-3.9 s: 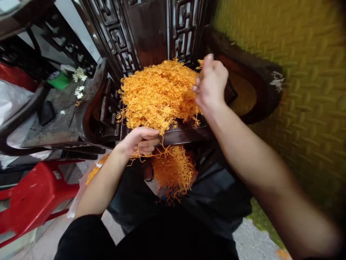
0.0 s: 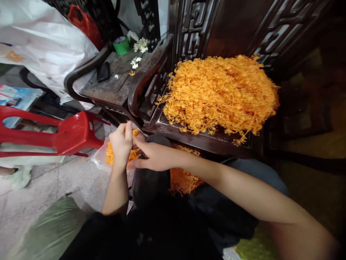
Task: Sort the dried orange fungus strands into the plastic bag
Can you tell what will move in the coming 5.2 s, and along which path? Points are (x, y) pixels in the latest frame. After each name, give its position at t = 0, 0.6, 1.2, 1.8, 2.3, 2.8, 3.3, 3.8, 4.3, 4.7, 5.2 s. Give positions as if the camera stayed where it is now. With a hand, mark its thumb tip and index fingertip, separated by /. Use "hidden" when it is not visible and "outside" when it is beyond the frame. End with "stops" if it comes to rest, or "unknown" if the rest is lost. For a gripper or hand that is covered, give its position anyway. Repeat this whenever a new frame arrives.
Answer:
handful of orange fungus tips: (134, 134) (116, 147) hidden hidden hidden hidden hidden hidden hidden hidden hidden
branched orange fungus sprig: hidden hidden hidden hidden hidden (252, 35) (219, 126) (219, 133) (216, 114) (224, 127) (214, 114)
left hand: (129, 123)/(131, 130) (117, 147)/(117, 143) (123, 128)/(127, 120) (194, 96)/(187, 92) (196, 96)/(190, 85) (194, 60)/(202, 64) (214, 111)/(213, 103) (202, 104)/(201, 101) (231, 100)/(219, 97) (212, 75)/(211, 85) (223, 93)/(219, 97)
right hand: (126, 167)/(122, 137) (165, 116)/(162, 113) (210, 105)/(214, 97) (207, 85)/(205, 85) unknown

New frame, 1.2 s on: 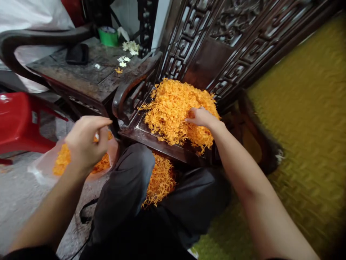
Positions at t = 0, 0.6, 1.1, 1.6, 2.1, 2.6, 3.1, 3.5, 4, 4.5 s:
branched orange fungus sprig: hidden hidden hidden (234, 81) (198, 139) (195, 145) (198, 129) (201, 141) (196, 129) (188, 121)
left hand: (105, 129)/(114, 120) (176, 111)/(170, 105) (177, 111)/(173, 100) (190, 82)/(193, 87) (196, 126)/(194, 120) (187, 119)/(186, 116) (211, 121)/(201, 116) (200, 98)/(195, 105) (205, 114)/(199, 116) (195, 97)/(186, 106)
right hand: (186, 121)/(188, 115) (186, 104)/(184, 104) unknown

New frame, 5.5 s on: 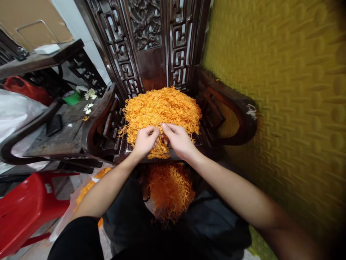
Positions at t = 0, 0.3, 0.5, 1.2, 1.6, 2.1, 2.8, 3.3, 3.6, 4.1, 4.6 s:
branched orange fungus sprig: (159, 144) (161, 144) (159, 144) (158, 151) (152, 152) (159, 142) (153, 136) (140, 131) (148, 136) (144, 139) (142, 134)
left hand: (162, 128)/(158, 138) (162, 130)/(156, 142) (160, 132)/(153, 144) (157, 127)/(150, 140) (148, 123)/(145, 135) (153, 120)/(158, 121) (145, 119)/(138, 122) (135, 116)/(124, 122) (141, 128)/(130, 128) (138, 135)/(124, 130) (137, 123)/(127, 122)
right hand: (160, 123)/(162, 134) (161, 124)/(163, 129) (169, 118)/(170, 121) (158, 127)/(156, 118) (198, 94)/(193, 103) (159, 130)/(158, 126) (169, 119)/(168, 121) (164, 133)/(162, 134) (163, 121)/(159, 117) (183, 97)/(181, 106) (150, 129)/(153, 132)

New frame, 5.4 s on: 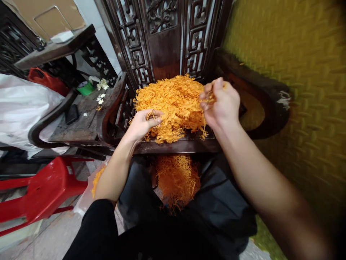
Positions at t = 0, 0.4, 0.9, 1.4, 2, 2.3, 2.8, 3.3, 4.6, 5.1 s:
branched orange fungus sprig: (158, 121) (165, 123) (150, 113) (163, 124) (167, 123) (139, 97) (168, 121) (176, 140) (157, 119) (155, 117)
left hand: (165, 121)/(165, 116) (168, 120)/(168, 118) (155, 109)/(155, 108) (165, 107)/(161, 113) (172, 110)/(167, 117) (146, 96)/(145, 102) (177, 120)/(161, 93) (180, 127)/(170, 99) (165, 121)/(158, 111) (165, 120)/(159, 110)
right hand: (213, 75)/(197, 85) (169, 128)/(166, 114) (164, 142)/(165, 148) (166, 120)/(168, 115) (165, 117)/(172, 128) (166, 123)/(171, 133) (182, 109)/(179, 104) (177, 106)/(185, 114) (186, 111)/(185, 110) (211, 85)/(211, 98)

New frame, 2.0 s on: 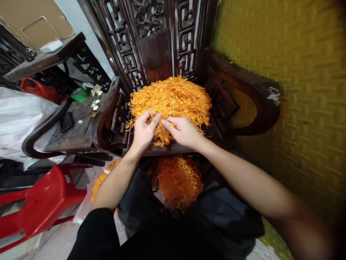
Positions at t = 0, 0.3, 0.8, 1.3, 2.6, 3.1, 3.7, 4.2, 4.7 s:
branched orange fungus sprig: (161, 126) (131, 102) (162, 124) (171, 143) (151, 123) (148, 121) (154, 122) (154, 120) (137, 106)
left hand: (164, 114)/(161, 120) (138, 100)/(138, 107) (170, 123)/(153, 96) (173, 130)/(163, 102) (159, 124)/(151, 115) (159, 124)/(153, 114) (161, 125)/(158, 115) (159, 117)/(154, 108) (142, 101)/(136, 95)
right hand: (159, 121)/(166, 131) (160, 127)/(165, 137) (173, 112)/(171, 107) (169, 109)/(178, 116) (180, 113)/(179, 112) (201, 87)/(203, 99) (190, 104)/(192, 107) (171, 117)/(178, 126) (162, 127)/(167, 132)

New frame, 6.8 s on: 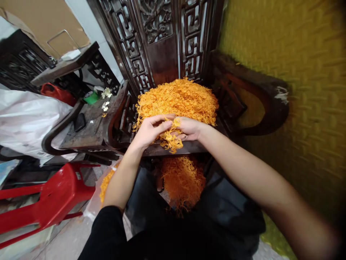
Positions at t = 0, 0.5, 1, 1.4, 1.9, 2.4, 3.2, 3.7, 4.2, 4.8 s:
branched orange fungus sprig: (172, 137) (167, 128) (168, 130) (169, 128) (168, 128) (164, 128) (165, 129) (167, 129) (162, 128) (158, 129)
left hand: (173, 120)/(173, 121) (171, 121)/(165, 118) (175, 125)/(168, 120) (171, 121)/(166, 118) (169, 127)/(165, 127) (163, 122)/(159, 122) (173, 129)/(162, 120) (172, 131)/(161, 125) (167, 128)/(155, 122) (164, 132)/(153, 126)
right hand: (161, 126)/(167, 127) (165, 113)/(168, 117) (182, 95)/(188, 105) (178, 111)/(175, 109) (174, 116)/(169, 114) (173, 100)/(172, 98) (175, 103)/(172, 113) (165, 128)/(166, 125) (184, 104)/(181, 100) (202, 86)/(202, 94)

